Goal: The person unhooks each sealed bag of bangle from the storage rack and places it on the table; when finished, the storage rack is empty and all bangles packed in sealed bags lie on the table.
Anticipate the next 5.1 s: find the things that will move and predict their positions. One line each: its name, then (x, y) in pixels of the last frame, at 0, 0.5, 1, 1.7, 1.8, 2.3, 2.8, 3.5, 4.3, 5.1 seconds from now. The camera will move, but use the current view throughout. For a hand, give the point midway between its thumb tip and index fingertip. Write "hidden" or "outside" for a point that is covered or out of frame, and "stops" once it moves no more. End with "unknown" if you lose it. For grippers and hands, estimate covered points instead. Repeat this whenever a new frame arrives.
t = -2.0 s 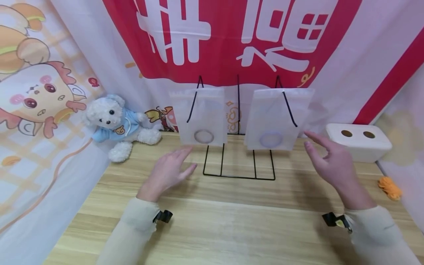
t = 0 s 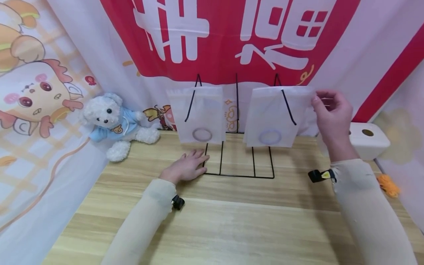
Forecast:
sealed bag with purple bangle: (276, 118) (274, 118) (276, 118) (282, 119) (283, 120) (287, 123) (287, 132) (288, 144) (301, 157) (338, 189)
right hand: (310, 93) (306, 95) (306, 96) (312, 95) (313, 94) (316, 96) (319, 102) (324, 115) (345, 132) (382, 164)

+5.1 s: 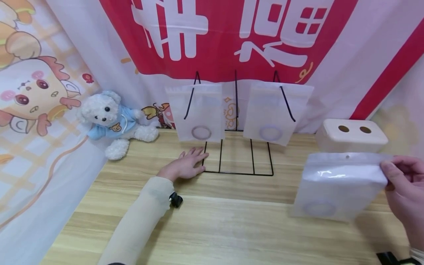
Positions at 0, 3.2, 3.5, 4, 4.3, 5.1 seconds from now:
sealed bag with purple bangle: (337, 186) (357, 218) (344, 216) stops
right hand: (380, 161) (375, 174) (369, 161) (347, 136) (331, 124) (306, 95)

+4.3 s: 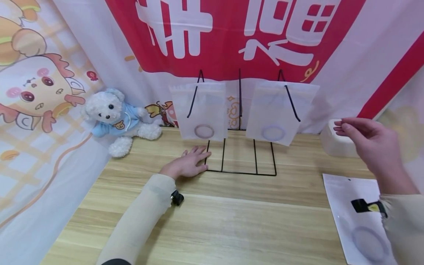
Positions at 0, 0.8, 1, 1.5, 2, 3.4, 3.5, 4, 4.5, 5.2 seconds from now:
sealed bag with purple bangle: (279, 113) (279, 113) (278, 113) (283, 114) (284, 115) (287, 130) (287, 132) (291, 142) (293, 149) (299, 156)
right hand: (336, 124) (311, 94) (308, 93) (310, 91) (314, 90) (322, 104) (323, 105) (328, 115) (332, 121) (340, 131)

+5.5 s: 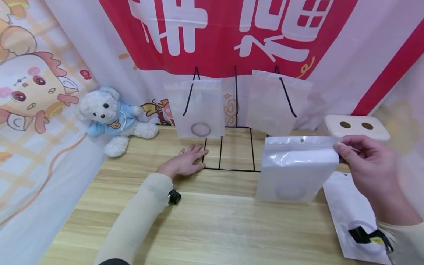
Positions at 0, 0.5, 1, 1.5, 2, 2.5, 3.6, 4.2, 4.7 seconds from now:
sealed bag with purple bangle: (296, 169) (293, 175) (299, 196) (300, 203) (300, 207) stops
right hand: (331, 143) (319, 140) (310, 154) (311, 163) (312, 169) (310, 168) (317, 123) (309, 88) (301, 83)

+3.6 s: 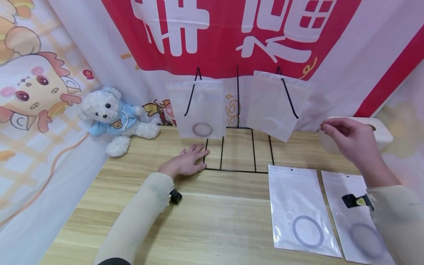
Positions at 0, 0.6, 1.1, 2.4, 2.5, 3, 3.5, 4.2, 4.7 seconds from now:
sealed bag with white bangle: (278, 105) (278, 105) (278, 105) (277, 109) (277, 110) (280, 116) (282, 123) (285, 135) (287, 141)
right hand: (319, 124) (311, 89) (303, 84) (306, 84) (307, 84) (312, 89) (318, 97) (324, 110) (329, 118)

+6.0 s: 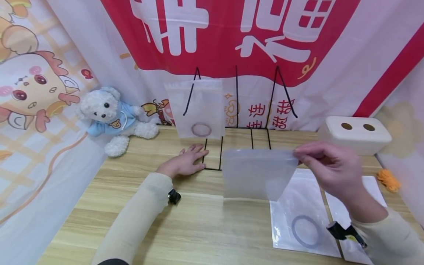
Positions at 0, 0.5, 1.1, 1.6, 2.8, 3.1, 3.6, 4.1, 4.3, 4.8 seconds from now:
sealed bag with white bangle: (257, 174) (239, 190) (240, 193) (239, 200) stops
right hand: (296, 156) (269, 158) (259, 160) (258, 164) (265, 155) (268, 146) stops

